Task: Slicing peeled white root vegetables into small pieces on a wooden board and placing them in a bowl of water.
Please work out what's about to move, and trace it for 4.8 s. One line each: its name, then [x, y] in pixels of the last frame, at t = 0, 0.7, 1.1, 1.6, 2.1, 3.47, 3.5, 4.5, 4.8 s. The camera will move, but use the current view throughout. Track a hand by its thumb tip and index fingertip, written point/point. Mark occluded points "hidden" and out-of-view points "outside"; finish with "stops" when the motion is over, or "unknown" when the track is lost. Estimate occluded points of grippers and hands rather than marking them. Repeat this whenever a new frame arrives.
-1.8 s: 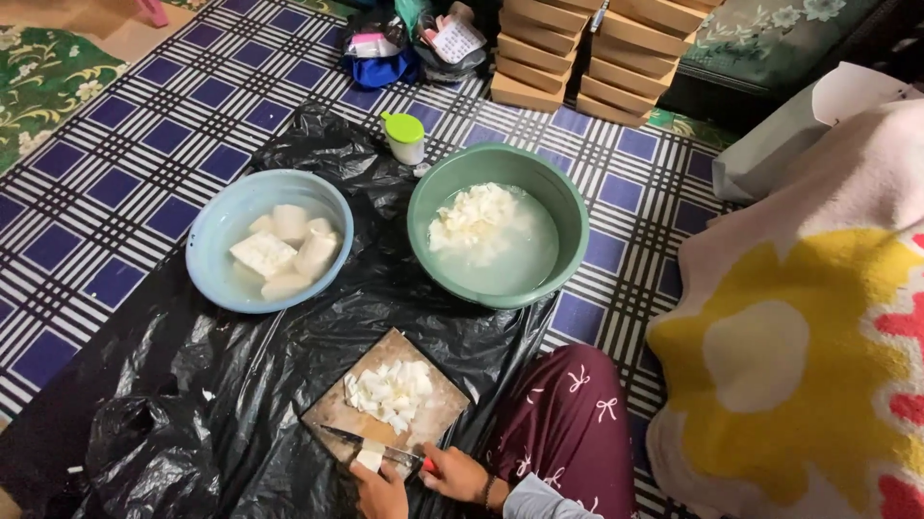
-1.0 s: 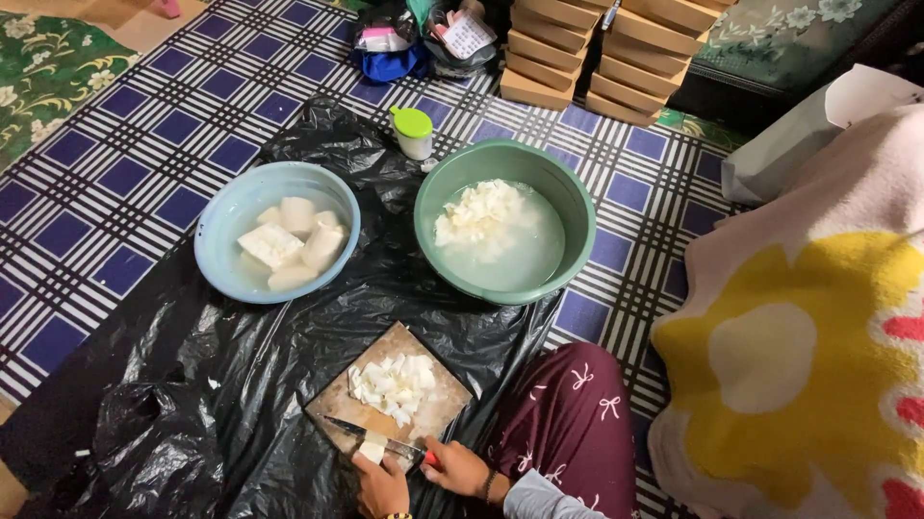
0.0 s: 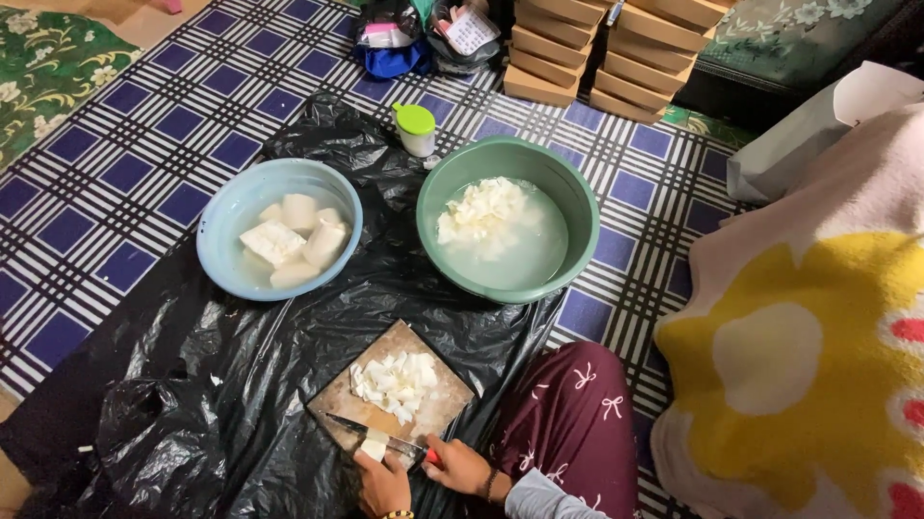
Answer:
peeled white root vegetable chunk: [374, 447] [375, 447] [375, 447] [376, 447] [376, 446] [387, 446] [386, 446] [389, 440] [389, 433]
left hand: [388, 454]/[360, 454] [390, 454]/[362, 453] [389, 455]/[362, 454] [390, 456]/[361, 456] [390, 454]/[363, 455] [396, 453]/[374, 448] [396, 453]/[375, 448] [398, 457]/[377, 444] [401, 453]/[380, 440]
right hand: [429, 468]/[424, 447] [430, 467]/[424, 447] [430, 468]/[427, 451] [431, 468]/[426, 449] [431, 468]/[426, 447] [431, 462]/[444, 453] [431, 463]/[443, 454] [427, 463]/[434, 452] [430, 454]/[438, 447]

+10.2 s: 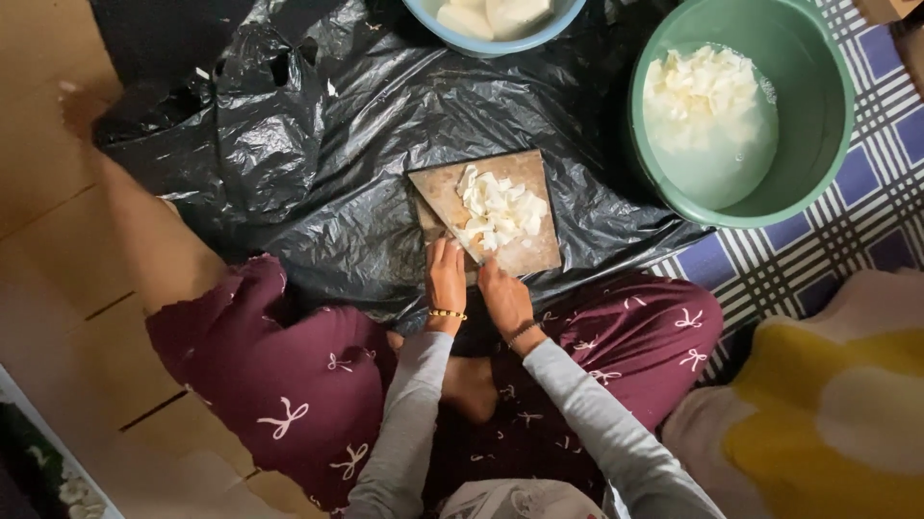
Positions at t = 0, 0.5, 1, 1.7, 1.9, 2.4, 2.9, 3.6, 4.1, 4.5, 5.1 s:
kitchen knife with red handle: [453, 231] [463, 249] [472, 254] [467, 251] [477, 247] [469, 252] [459, 236] [473, 256] [456, 235] [455, 238] [465, 246]
right hand: [481, 275]/[491, 269] [489, 290]/[501, 286] [493, 296]/[506, 299] [499, 295]/[512, 299] [503, 291]/[515, 295] [502, 299]/[513, 299] [493, 288]/[502, 280] [499, 300]/[510, 298] [488, 282]/[497, 273] [487, 283]/[498, 278] [494, 293]/[504, 289]

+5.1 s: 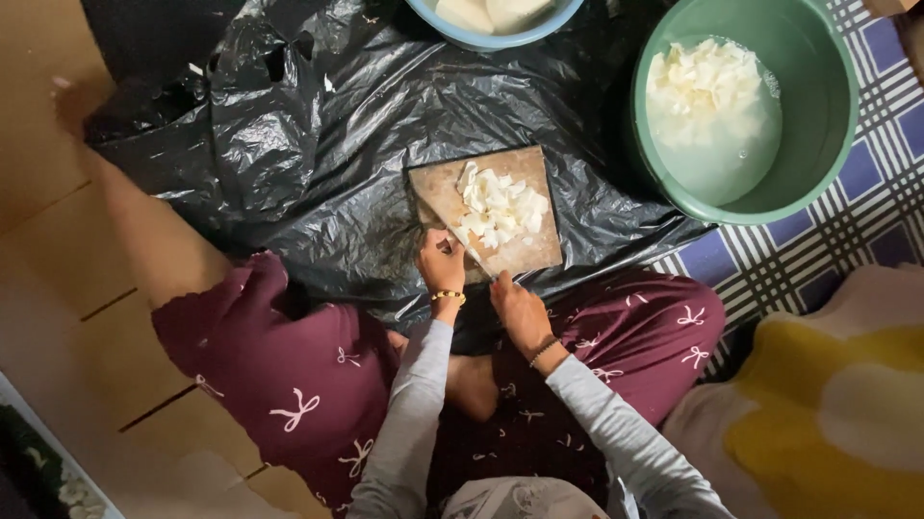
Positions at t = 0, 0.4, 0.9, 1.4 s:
kitchen knife with red handle: [465, 244] [450, 224] [471, 255] [451, 225]
right hand: [493, 291]/[504, 287] [484, 266]/[495, 259] [498, 299]/[509, 299] [483, 271]/[494, 258]

